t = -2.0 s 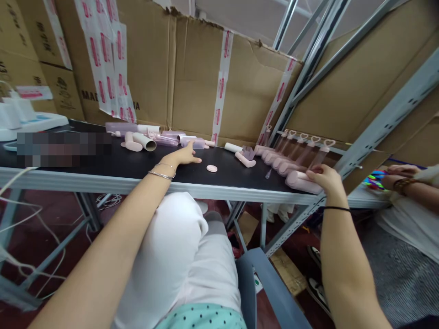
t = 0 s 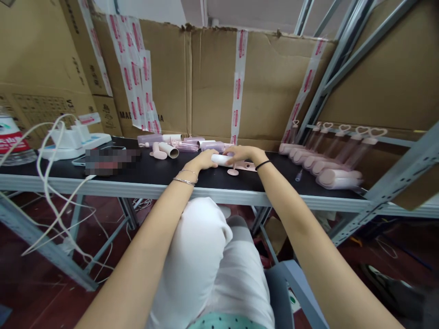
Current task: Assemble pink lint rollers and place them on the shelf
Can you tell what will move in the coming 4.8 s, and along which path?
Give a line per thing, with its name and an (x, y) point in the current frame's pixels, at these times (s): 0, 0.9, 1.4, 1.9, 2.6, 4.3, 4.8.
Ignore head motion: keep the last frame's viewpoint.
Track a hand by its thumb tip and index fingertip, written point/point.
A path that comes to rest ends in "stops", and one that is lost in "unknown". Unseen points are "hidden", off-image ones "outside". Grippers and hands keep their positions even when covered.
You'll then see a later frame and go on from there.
white adhesive roll: (221, 160) (213, 150) (212, 153) (215, 157) (215, 156) stops
round pink end cap: (233, 172) (233, 172) (233, 172) (233, 172) hidden (218, 142) (221, 142)
round pink end cap: (156, 147) (156, 147) (156, 147) (156, 147) (156, 147) hidden (157, 157)
translucent purple roller cover: (273, 152) (273, 152) (226, 150) (236, 151) stops
left hand: (216, 166)/(219, 155) (217, 147)/(210, 138) (218, 146)/(212, 138) (221, 149)/(214, 140) (222, 149)/(215, 140) (166, 141)/(162, 134) (157, 161)/(157, 155)
right hand: (226, 165)/(221, 159) (244, 169)/(237, 161) (228, 158)/(235, 153) (225, 172)/(218, 171) (226, 176)/(220, 174) (209, 152)/(217, 142) (209, 151)/(215, 141)

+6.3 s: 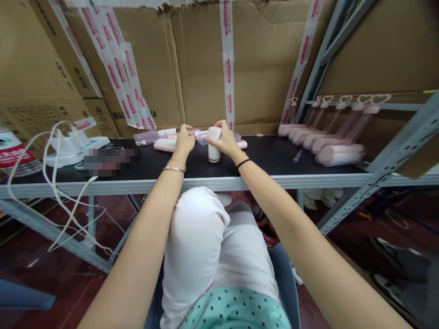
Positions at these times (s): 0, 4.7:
left hand: (192, 136)/(193, 129) (220, 149)/(211, 129)
right hand: (206, 140)/(213, 130) (262, 110)/(254, 102)

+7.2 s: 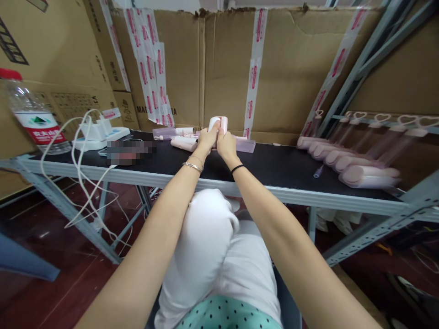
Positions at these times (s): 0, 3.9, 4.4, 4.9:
white adhesive roll: (214, 129) (229, 124) (214, 126) (211, 129)
pink roller frame: (224, 128) (242, 121) (224, 127) (221, 129)
pink heart-topped handle: hidden (215, 130) (249, 133) (254, 129)
right hand: (219, 127)/(216, 136) (238, 121)/(230, 122) (243, 131)/(250, 122) (253, 122)/(242, 126)

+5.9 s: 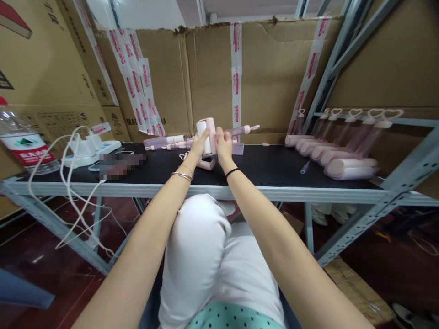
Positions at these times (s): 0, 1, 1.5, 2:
white adhesive roll: (204, 137) (229, 143) stops
pink roller frame: (212, 136) (227, 137) (232, 139) (231, 139)
pink heart-topped handle: (239, 131) (236, 117) (239, 113) (241, 112)
left hand: (210, 127)/(210, 132) (201, 132)/(204, 136) stops
right hand: (217, 129)/(216, 136) (229, 135)/(232, 134) (233, 134)/(235, 133) (237, 136)/(236, 128)

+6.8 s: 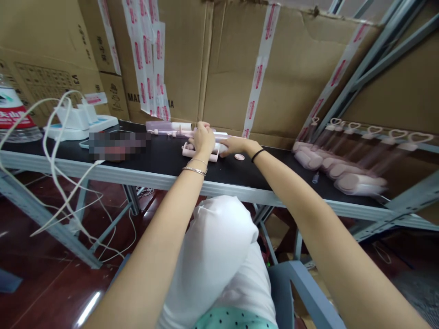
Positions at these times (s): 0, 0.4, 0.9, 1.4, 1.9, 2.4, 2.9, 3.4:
white adhesive roll: (220, 148) (266, 124) (249, 143) (239, 145) (234, 144) (239, 147) stops
round pink end cap: (239, 156) (239, 156) (239, 156) (239, 156) (239, 156) (241, 161) (243, 163) (245, 163)
round pink end cap: hidden (246, 147) (244, 148) (243, 148) (241, 148) (244, 150) (249, 125) (242, 131)
left hand: (206, 129)/(210, 128) (228, 134)/(231, 133) (228, 139)/(229, 137) (239, 145)/(236, 122) (235, 144)/(231, 127) (240, 147)/(238, 130) (243, 147)/(243, 129) (244, 147)/(238, 126)
right hand: (224, 156)/(220, 148) (252, 130)/(253, 131) (239, 152)/(238, 142) (232, 155)/(228, 146) (239, 151)/(238, 149) (241, 151)/(242, 150) (251, 123)/(249, 126) (248, 127)/(238, 131)

